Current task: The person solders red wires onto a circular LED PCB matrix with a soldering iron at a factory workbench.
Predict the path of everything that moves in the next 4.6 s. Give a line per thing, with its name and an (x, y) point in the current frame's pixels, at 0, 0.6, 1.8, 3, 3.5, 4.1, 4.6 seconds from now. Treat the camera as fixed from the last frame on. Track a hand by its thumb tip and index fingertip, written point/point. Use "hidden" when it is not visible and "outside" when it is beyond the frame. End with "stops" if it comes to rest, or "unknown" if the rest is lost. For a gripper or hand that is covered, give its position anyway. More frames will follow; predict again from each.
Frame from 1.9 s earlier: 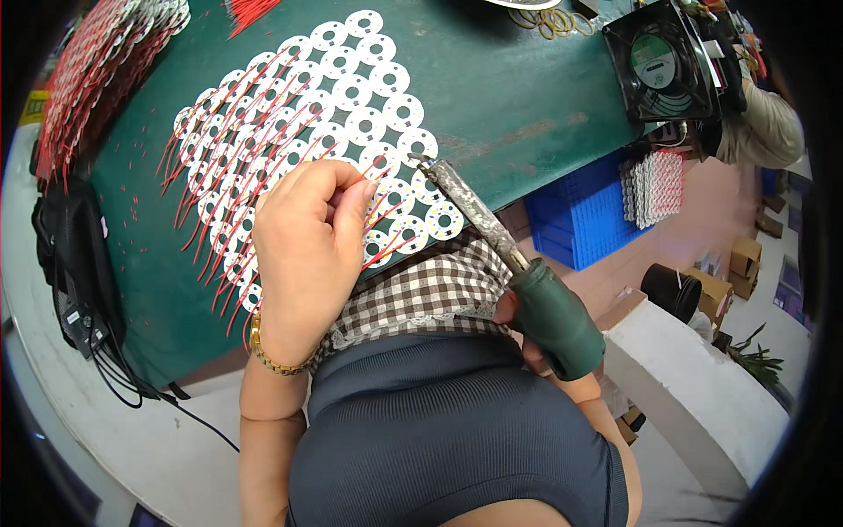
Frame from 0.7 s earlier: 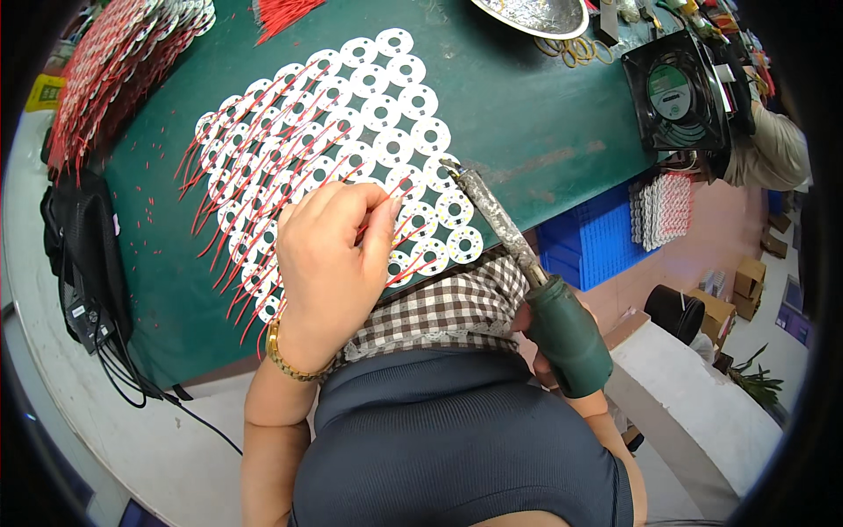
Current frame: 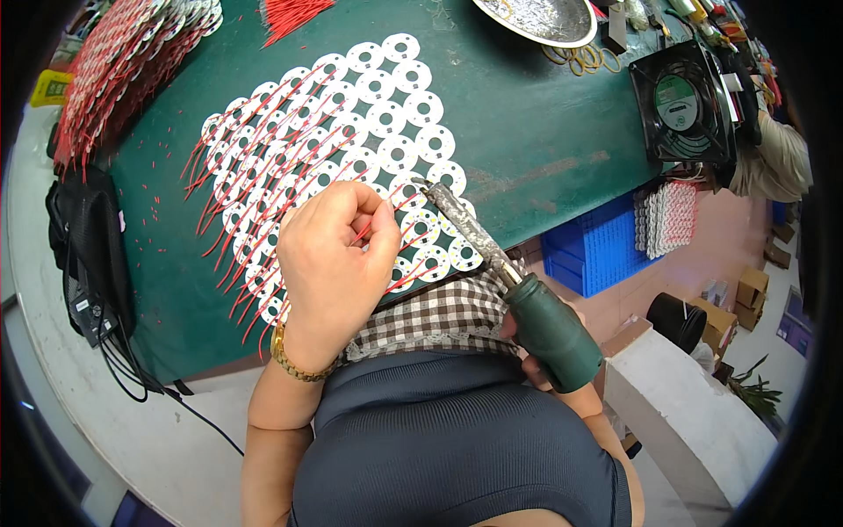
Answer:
green-handled soldering gun: (523, 290) (514, 294) (522, 285) (538, 295) (527, 295) (555, 309) (536, 319)
left hand: (378, 207)/(374, 215) (375, 209)/(374, 216) (380, 203)/(377, 206) (389, 226)/(411, 199) (387, 231)/(412, 200) (387, 234)/(409, 203) (377, 261)/(413, 231)
right hand: (497, 365)/(512, 299) (491, 366)/(509, 315) (497, 369)/(511, 304) (515, 371)/(525, 310) (506, 373)/(518, 316) (516, 376)/(537, 315) (510, 385)/(526, 330)

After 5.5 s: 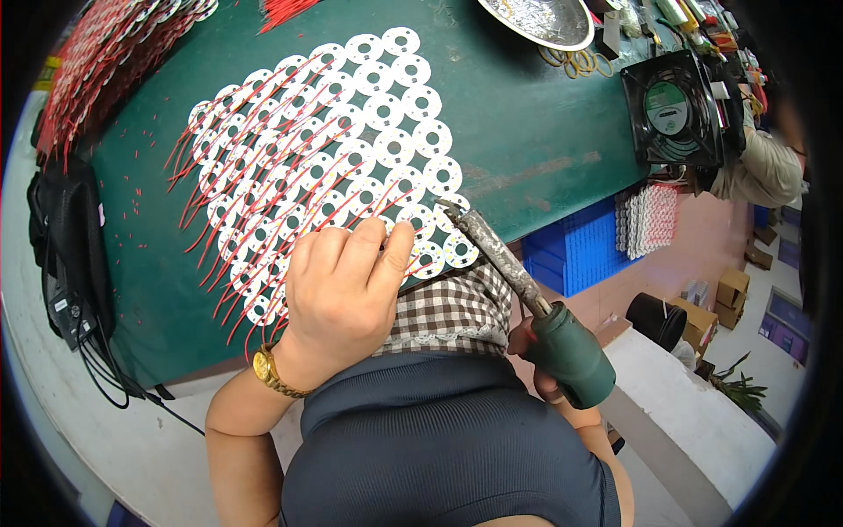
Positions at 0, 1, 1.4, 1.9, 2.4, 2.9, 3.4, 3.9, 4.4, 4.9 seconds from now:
green-handled soldering gun: (549, 316) (535, 313) (536, 313) (542, 304) (538, 289) (540, 300) (555, 311) (543, 317) (556, 264) (582, 241)
right hand: (514, 388)/(521, 324) (528, 381)/(509, 345) (538, 399)/(515, 323) (551, 380)/(512, 316) (554, 358)/(511, 305) (547, 373)/(510, 311) (555, 382)/(521, 317) (521, 390)/(513, 315) (543, 333)/(522, 269) (573, 308)/(545, 252)

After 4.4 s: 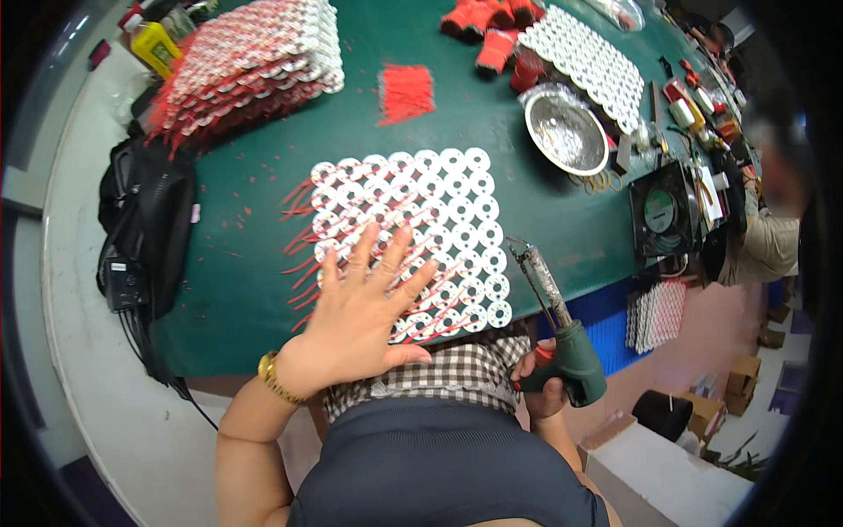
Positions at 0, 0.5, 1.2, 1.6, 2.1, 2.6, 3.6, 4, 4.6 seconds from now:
green-handled soldering gun: (566, 333) (587, 316) (570, 318) (588, 328) (697, 345) (632, 293) (588, 265) (583, 263) (594, 261)
small bunch of red wires: hidden hidden hidden hidden (424, 86) (421, 80) (396, 62) (388, 39) (427, 60)
left hand: (421, 349)/(429, 267) (410, 200)/(412, 164) (433, 111)/(419, 71) (435, 105)/(423, 73) (428, 86)/(422, 82) (424, 83)/(420, 80) (389, 60)/(393, 61) (384, 36)/(388, 40) (422, 59)/(425, 67)
right hand: (553, 384)/(540, 339) (578, 364)/(559, 326) (555, 365)/(545, 333) (567, 365)/(560, 338) (666, 397)/(694, 373) (599, 327)/(615, 304) (587, 302)/(564, 276) (582, 304)/(559, 275) (601, 325)/(574, 279)

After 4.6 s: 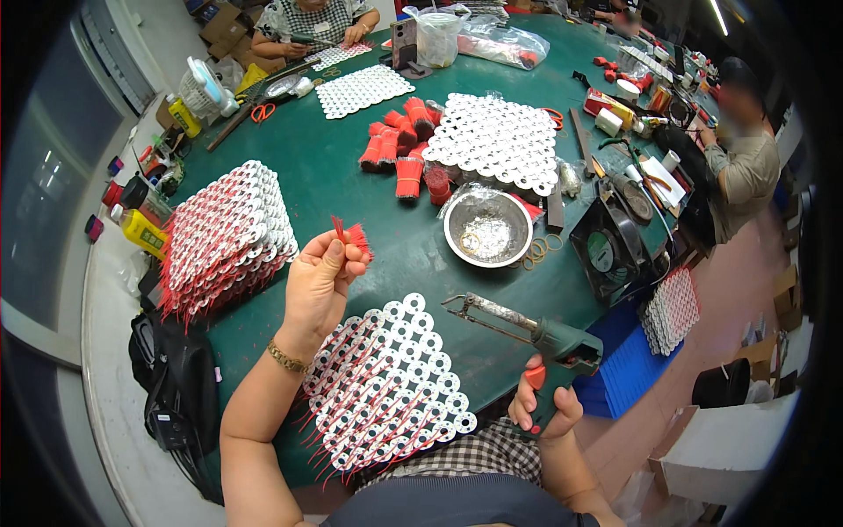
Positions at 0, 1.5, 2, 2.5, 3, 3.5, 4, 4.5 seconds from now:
green-handled soldering gun: (545, 339) (474, 342) (465, 342) (463, 347) (473, 344) (466, 344) (464, 346) (486, 343)
small bunch of red wires: (340, 235) (385, 310) stops
left hand: (335, 237)/(341, 240) (377, 313)/(374, 319) stops
right hand: (567, 391)/(532, 360) (484, 400)/(478, 369) (479, 403)/(476, 372) (477, 415)/(473, 398) (480, 417)/(478, 374) (476, 413)/(475, 370) (477, 414)/(475, 392) (489, 406)/(488, 366)

